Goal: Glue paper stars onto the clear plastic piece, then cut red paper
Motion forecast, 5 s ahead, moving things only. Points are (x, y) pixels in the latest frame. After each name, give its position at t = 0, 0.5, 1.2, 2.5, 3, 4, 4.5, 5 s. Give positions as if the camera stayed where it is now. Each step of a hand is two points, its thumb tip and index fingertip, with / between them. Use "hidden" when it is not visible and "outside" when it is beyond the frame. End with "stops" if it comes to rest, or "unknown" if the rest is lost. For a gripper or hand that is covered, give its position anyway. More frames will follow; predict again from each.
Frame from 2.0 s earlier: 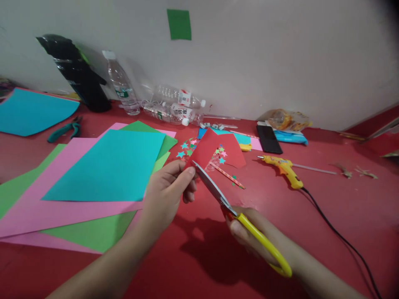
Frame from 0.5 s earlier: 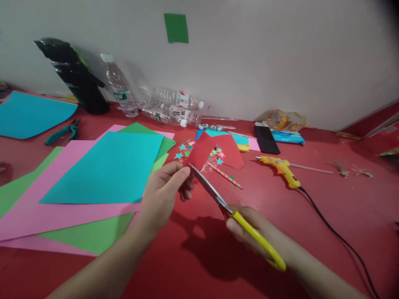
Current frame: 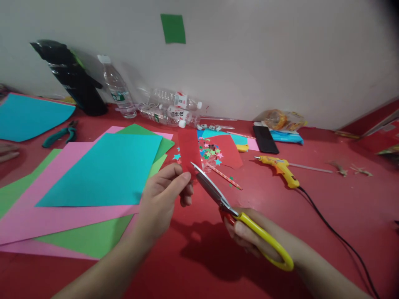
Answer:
red paper strip: (189, 152) (195, 153) (195, 153) (187, 152) (201, 152) (211, 175) stops
left hand: (189, 174)/(189, 184) (186, 176)/(184, 184) (188, 175)/(185, 186) (191, 175)/(189, 187) (185, 168)/(186, 180) stops
right hand: (232, 228)/(240, 238) (231, 228)/(245, 237) (229, 225)/(241, 236) (225, 225)/(240, 237) (222, 223)/(235, 236) (224, 231)/(235, 239) (227, 232)/(240, 240) (226, 228)/(241, 238)

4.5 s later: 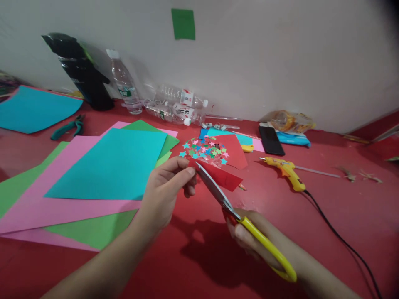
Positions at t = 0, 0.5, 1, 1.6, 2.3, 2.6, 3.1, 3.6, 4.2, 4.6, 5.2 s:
red paper strip: (220, 175) (219, 175) (219, 175) (218, 175) (222, 176) (222, 177) (221, 177) (220, 162) (218, 154) (217, 154) (219, 158)
left hand: (194, 170)/(193, 174) (194, 169)/(194, 175) (194, 169)/(192, 176) (194, 169)/(192, 176) (192, 169)/(193, 179) (192, 169)/(194, 180) (191, 169)/(193, 181) (197, 172)/(196, 184) stops
right hand: (232, 232)/(244, 241) (232, 228)/(246, 239) (233, 226)/(246, 239) (231, 225)/(244, 238) (239, 230)/(245, 242) (234, 227)/(245, 238) (232, 225)/(244, 238) (234, 227)/(244, 236) (237, 228)/(240, 239) (230, 223)/(242, 240) (232, 224)/(245, 239)

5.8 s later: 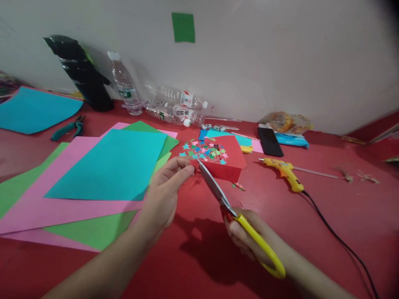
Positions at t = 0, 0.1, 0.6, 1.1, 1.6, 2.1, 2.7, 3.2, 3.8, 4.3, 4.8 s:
red paper strip: (219, 170) (219, 175) (207, 184) (204, 184) (203, 184) (199, 185) (197, 185) stops
left hand: (193, 167)/(193, 170) (191, 166)/(192, 170) (190, 165)/(192, 165) (191, 167)/(193, 171) (192, 168)/(192, 172) (190, 167)/(191, 174) stops
right hand: (226, 223)/(238, 236) (225, 226)/(238, 237) (225, 231)/(238, 241) (231, 231)/(244, 241) (231, 227)/(242, 243) (233, 231)/(243, 243) (232, 228)/(243, 243) (232, 232)/(243, 243) (234, 230)/(245, 245) (232, 230)/(244, 243) (230, 228)/(243, 242)

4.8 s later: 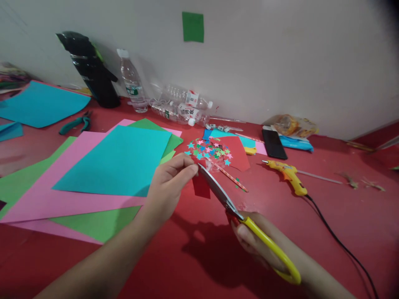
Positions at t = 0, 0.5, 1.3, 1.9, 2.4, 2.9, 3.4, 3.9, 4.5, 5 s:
yellow-handled scissors: (243, 219) (242, 218) (245, 218) (245, 219) (243, 218) (240, 219) (241, 220) (241, 220) (279, 192) (265, 190)
red paper strip: (201, 182) (200, 182) (210, 184) (223, 183) (224, 182) (224, 180) (224, 181) (223, 180) (226, 195) (227, 203)
left hand: (195, 166)/(196, 175) (195, 166)/(195, 175) (198, 168)/(200, 174) (202, 171)/(203, 178) (201, 171)/(200, 179) (201, 170)/(200, 178) (201, 170)/(200, 179) (201, 171)/(201, 177) (215, 195)/(210, 200) (217, 199)/(218, 204)
right hand: (233, 228)/(245, 242) (232, 227)/(245, 241) (239, 230)/(248, 240) (241, 235)/(245, 240) (235, 226)/(241, 242) (230, 222)/(239, 245) (231, 227)/(240, 244) (228, 228)/(241, 242) (273, 188)/(262, 207) (248, 197)/(257, 205)

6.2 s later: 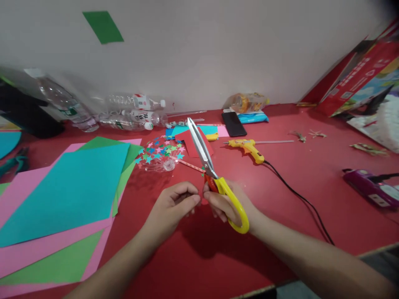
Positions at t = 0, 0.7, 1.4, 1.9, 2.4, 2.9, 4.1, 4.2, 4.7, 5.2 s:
yellow-handled scissors: (216, 179) (214, 194) (207, 204) (207, 204) (209, 204) (209, 204) (207, 202) (207, 203) (209, 204) (210, 204)
red paper strip: (203, 202) (196, 199) stops
left hand: (202, 197)/(199, 203) (163, 173)/(161, 175) (164, 175)/(163, 181) (165, 175)/(164, 182) (166, 174)/(164, 182) (165, 175)/(163, 183) (160, 173)/(161, 179) (160, 173)/(160, 178) (165, 177)/(164, 184) (165, 178)/(163, 184)
right hand: (204, 195)/(207, 199) (205, 213)/(214, 213) (197, 222)/(212, 223) (197, 221)/(214, 222) (197, 215)/(214, 222) (195, 217)/(212, 221) (196, 214)/(213, 219) (196, 216)/(211, 220) (197, 216)/(208, 220) (199, 217)/(211, 222)

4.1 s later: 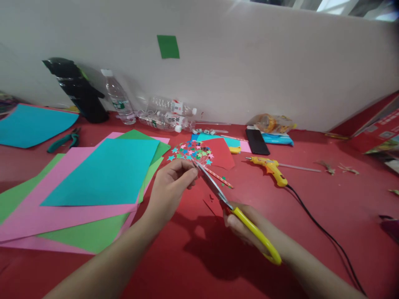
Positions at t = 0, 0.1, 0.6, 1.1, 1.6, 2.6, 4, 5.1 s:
yellow-handled scissors: (233, 209) (233, 210) (236, 211) (237, 211) (235, 212) (244, 194) (244, 172) (231, 203)
red paper strip: (214, 204) (214, 204) (214, 204) (214, 204) (214, 204) (214, 204) (217, 179) (191, 161)
left hand: (197, 171)/(197, 176) (197, 171)/(196, 176) (201, 176)/(200, 182) (201, 176)/(198, 182) (201, 175)/(199, 182) (200, 188)/(202, 193) (221, 193)/(220, 189) (191, 169)/(193, 175)
right hand: (224, 218)/(235, 228) (224, 219)/(233, 228) (227, 219)/(230, 228) (227, 220)/(233, 230) (227, 217)/(235, 230) (236, 196)/(242, 212) (227, 189)/(231, 193) (225, 221)/(228, 220)

